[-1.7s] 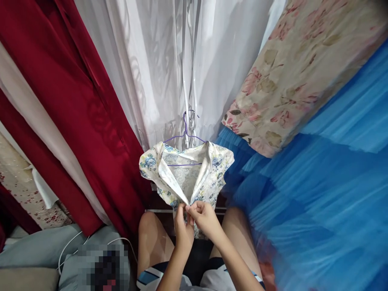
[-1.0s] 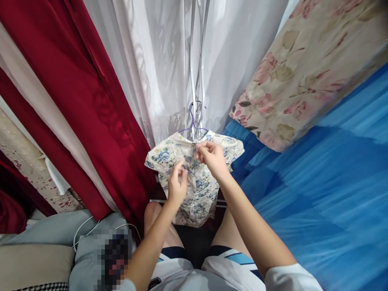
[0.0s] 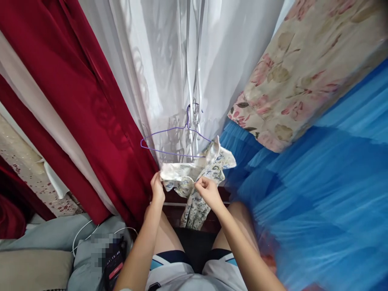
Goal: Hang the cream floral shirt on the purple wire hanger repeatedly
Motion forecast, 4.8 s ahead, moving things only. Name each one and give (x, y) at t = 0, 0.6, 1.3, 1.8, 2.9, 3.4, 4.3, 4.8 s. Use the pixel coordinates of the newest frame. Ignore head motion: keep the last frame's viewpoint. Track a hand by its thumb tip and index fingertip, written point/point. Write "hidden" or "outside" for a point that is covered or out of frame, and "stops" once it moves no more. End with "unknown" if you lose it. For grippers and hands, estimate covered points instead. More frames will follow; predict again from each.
cream floral shirt: (199, 178) (221, 214) (204, 181) (188, 172) (192, 185) (180, 207) (200, 181) (198, 179)
purple wire hanger: (182, 141) (182, 141) (182, 141) (186, 133) (156, 140) (185, 177) (198, 139) (204, 138)
left hand: (161, 171)/(163, 174) (219, 205)/(220, 198) (182, 176)/(185, 173) (147, 149)/(150, 151) (156, 143)/(159, 141) (213, 157)/(216, 162) (173, 190)/(170, 186) (184, 200)/(183, 195)
right hand: (194, 185)/(200, 190) (222, 186)/(219, 189) (207, 138)/(207, 145) (209, 144)/(205, 146) (211, 167)/(197, 172) (235, 179)/(236, 190) (253, 153)/(250, 152) (194, 195)/(196, 201)

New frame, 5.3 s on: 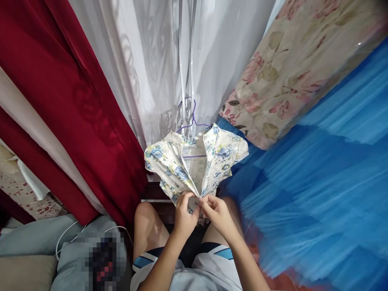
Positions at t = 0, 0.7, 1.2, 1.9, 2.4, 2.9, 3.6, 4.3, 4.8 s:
cream floral shirt: (195, 171) (188, 170) (191, 173) (209, 175) (219, 173) (223, 212) (174, 174) (197, 168) (205, 173)
purple wire hanger: (194, 135) (194, 135) (194, 135) (194, 135) (194, 135) (194, 135) (194, 135) (199, 125) (194, 131)
left hand: (198, 205)/(196, 200) (189, 206)/(191, 203) (195, 146)/(196, 147) (178, 167)/(179, 171) (216, 173)/(224, 167) unknown
right hand: (200, 201)/(203, 211) (201, 138)/(200, 144) (196, 150)/(198, 156) (211, 175)/(213, 183) (207, 185)/(204, 180) (230, 197)/(229, 196) (200, 154)/(196, 151) (232, 139)/(231, 130) (236, 142)/(233, 151)

